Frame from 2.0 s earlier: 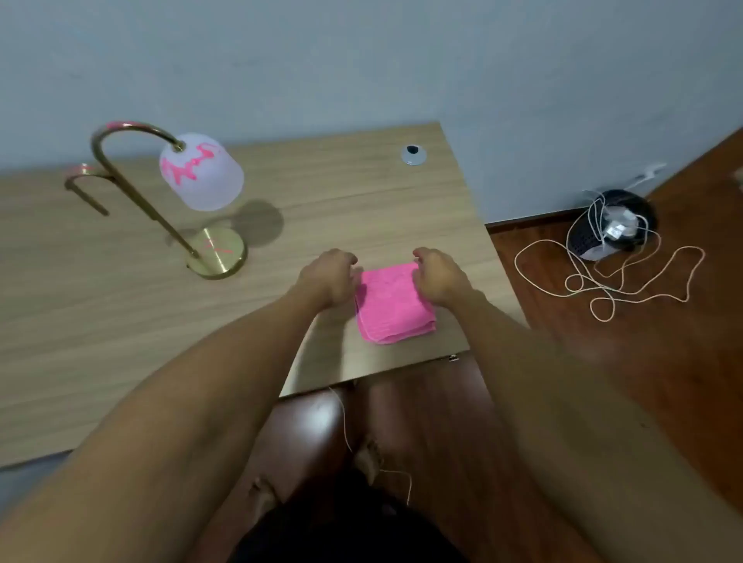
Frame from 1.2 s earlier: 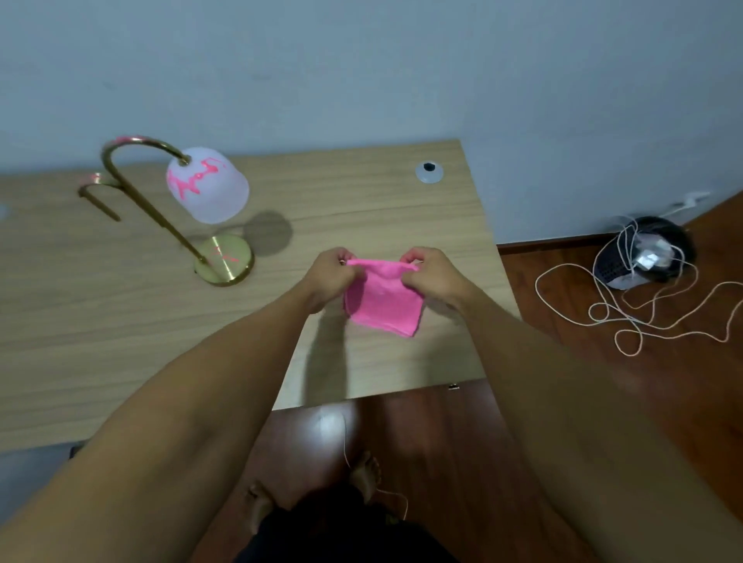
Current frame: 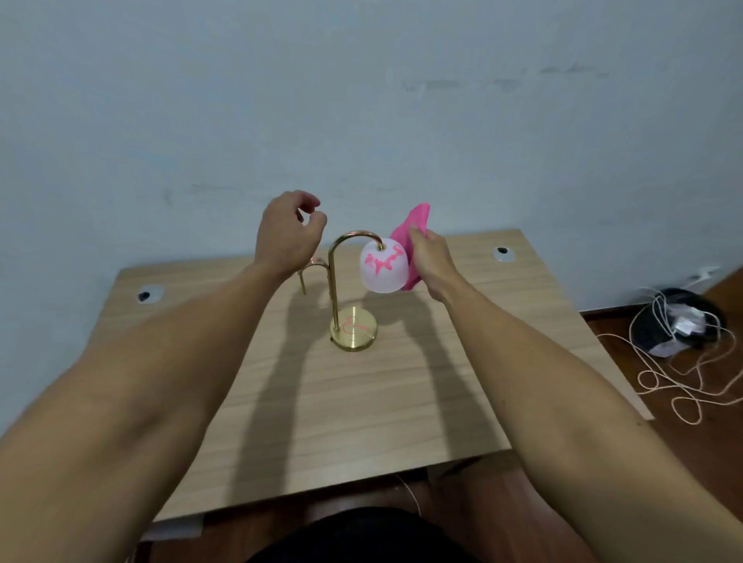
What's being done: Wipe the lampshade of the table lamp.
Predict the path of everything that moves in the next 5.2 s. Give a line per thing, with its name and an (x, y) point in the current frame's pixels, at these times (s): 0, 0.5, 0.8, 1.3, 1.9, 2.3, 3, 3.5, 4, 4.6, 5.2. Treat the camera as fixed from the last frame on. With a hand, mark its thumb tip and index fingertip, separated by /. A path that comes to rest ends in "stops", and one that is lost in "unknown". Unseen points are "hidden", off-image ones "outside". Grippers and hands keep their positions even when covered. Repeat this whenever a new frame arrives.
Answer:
pink cloth: (410, 236) (382, 243) (397, 245) (387, 245) (397, 261) (401, 262) (398, 256) (397, 246) (379, 257) (384, 254) (399, 248)
left hand: (317, 216)/(318, 207) (342, 246)/(339, 252) (340, 244)/(335, 257) (339, 244)/(335, 255) (339, 246)/(332, 259) (339, 249)/(334, 262) (369, 276)/(364, 245) (349, 274)/(344, 257) (340, 262)/(338, 263) stops
right hand: (413, 230)/(397, 245) (379, 255)/(389, 231) (393, 250)/(396, 229) (383, 254)/(394, 229) (389, 272)/(403, 247) (393, 272)/(405, 246) (395, 256)/(400, 228) (401, 249)/(407, 226) (375, 260)/(388, 238) (365, 266)/(375, 238) (373, 259)/(387, 236)

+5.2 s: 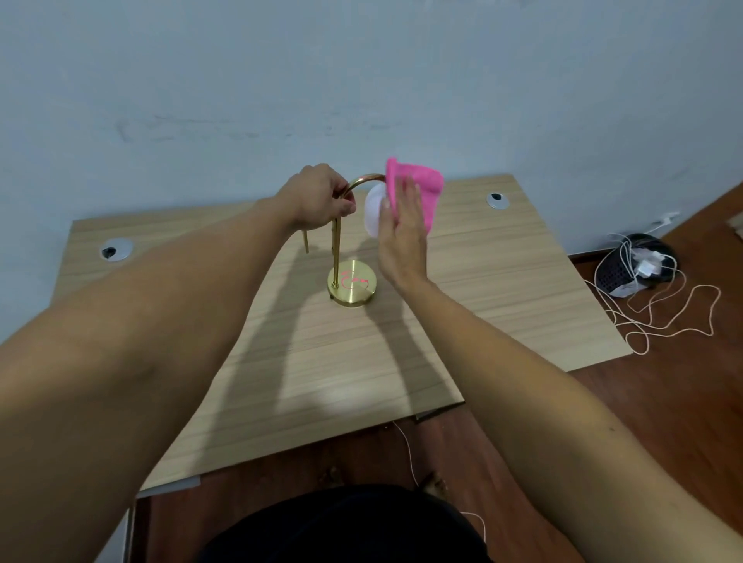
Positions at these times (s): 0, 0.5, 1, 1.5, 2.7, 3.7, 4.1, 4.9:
pink cloth: (414, 192) (425, 213) (413, 176) (410, 184) (398, 207) (405, 180) (408, 177) (417, 187)
right hand: (388, 204)/(400, 178) (442, 188)/(423, 195) (415, 179)/(402, 176) (398, 182)/(389, 178) (380, 240)/(378, 208) (397, 185)/(387, 177) (399, 173)/(384, 183) (409, 186)/(406, 179)

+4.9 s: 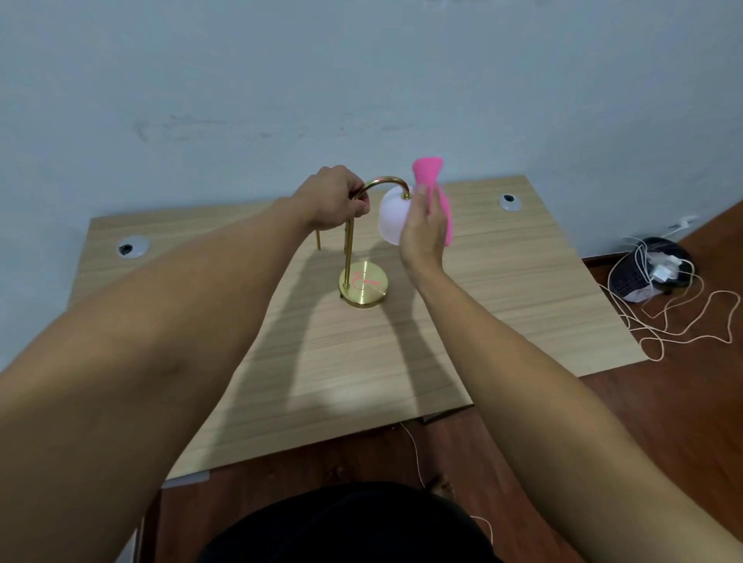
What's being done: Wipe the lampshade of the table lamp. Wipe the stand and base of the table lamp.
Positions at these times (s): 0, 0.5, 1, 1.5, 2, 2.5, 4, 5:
pink cloth: (432, 188) (437, 203) (404, 187) (389, 193) (388, 198) (419, 194) (333, 217) (340, 219)
left hand: (363, 207)/(362, 210) (364, 208)/(363, 211) (332, 247)/(317, 231) (324, 239)/(321, 237) (321, 237)/(320, 242) (320, 238)/(319, 242) (307, 250)/(313, 248) (327, 254)/(330, 248)
right hand: (424, 187)/(420, 180) (416, 196)/(418, 185) (380, 163)/(375, 162) (357, 209)/(356, 176) (356, 220)/(356, 185) (392, 186)/(400, 169) (313, 251)/(302, 219) (340, 234)/(325, 212)

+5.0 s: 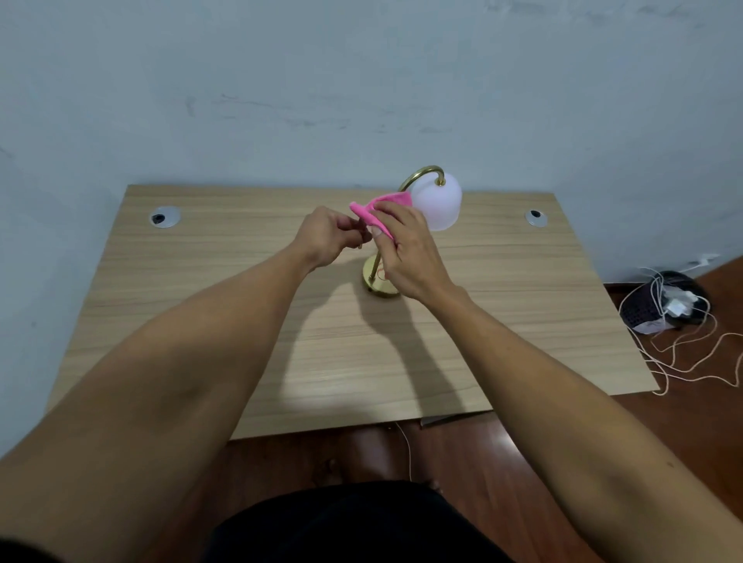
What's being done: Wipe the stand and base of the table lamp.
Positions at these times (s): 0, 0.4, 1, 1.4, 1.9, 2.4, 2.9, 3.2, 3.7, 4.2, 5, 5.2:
pink cloth: (382, 211) (369, 211) (370, 197) (400, 233) (422, 189) (397, 228) (381, 260) (418, 306) (411, 253) (407, 264) (412, 266) (404, 280)
left hand: (361, 245)/(364, 239) (352, 236)/(353, 234) (354, 230)/(352, 233) (354, 228)/(354, 227) (355, 222)/(354, 223) (357, 221)/(357, 224) (360, 218)/(357, 227) (356, 252)/(343, 239) (391, 252)/(383, 247) (384, 249)/(383, 252) stops
right hand: (380, 226)/(367, 203) (365, 225)/(355, 208) (364, 211)/(362, 186) (431, 219)/(416, 219) (392, 205)/(402, 167) (435, 205)/(415, 202) (386, 232)/(376, 247) (439, 277)/(423, 283) (415, 252)/(407, 252) (387, 281)/(382, 267) (397, 285)/(391, 273) (401, 310)/(389, 296)

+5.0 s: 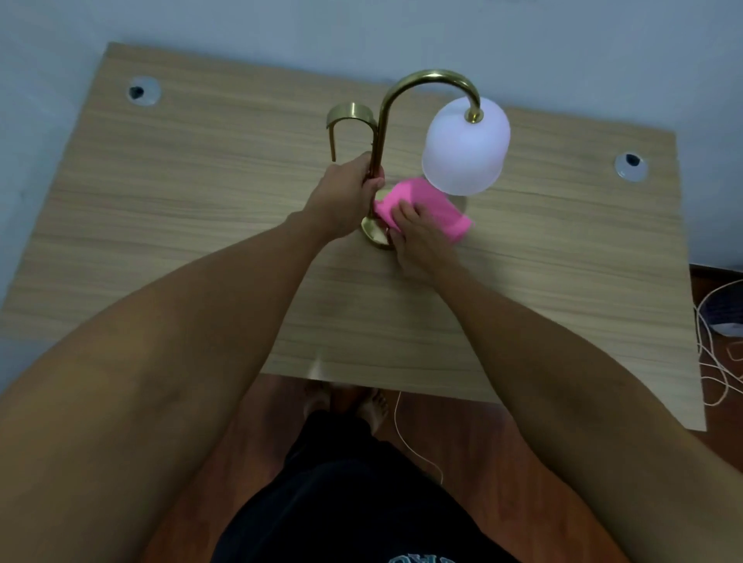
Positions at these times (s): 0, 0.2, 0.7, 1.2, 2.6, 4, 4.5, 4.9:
pink cloth: (423, 208) (405, 225) (425, 217) (422, 197) (425, 203) (427, 220) (406, 218) (402, 219)
right hand: (395, 230)/(394, 212) (391, 262)/(384, 241) (409, 245)/(407, 224) (393, 216)/(391, 191) (395, 209)/(390, 191) (416, 230)/(422, 202) (393, 235)/(407, 207) (391, 253)/(390, 235)

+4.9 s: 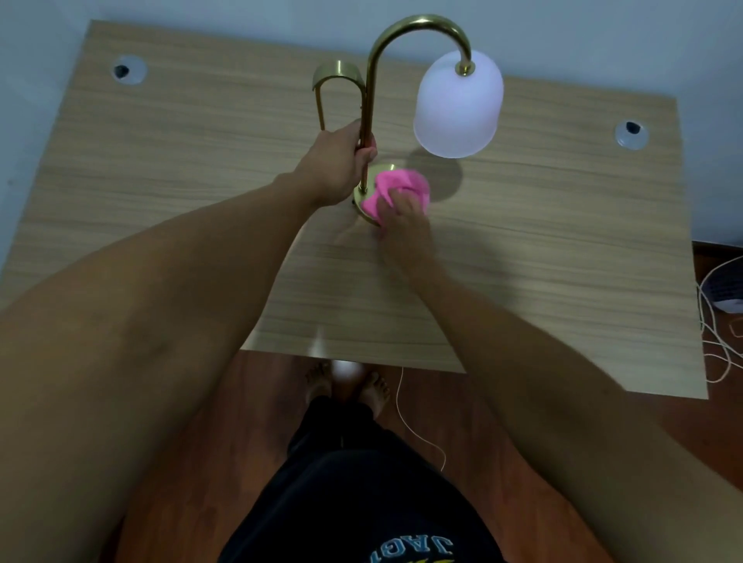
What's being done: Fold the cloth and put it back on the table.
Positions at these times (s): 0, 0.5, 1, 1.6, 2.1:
pink cloth: (397, 193) (350, 272) (359, 285) (505, 311) (558, 321)
left hand: (369, 147)/(369, 151) (339, 199)/(344, 202) (330, 247)/(334, 242) (475, 262)/(468, 261) (531, 278)/(526, 281)
right hand: (387, 228)/(385, 209) (367, 241)/(359, 236) (383, 303)/(385, 284) (557, 296)/(549, 289) (604, 306)/(598, 301)

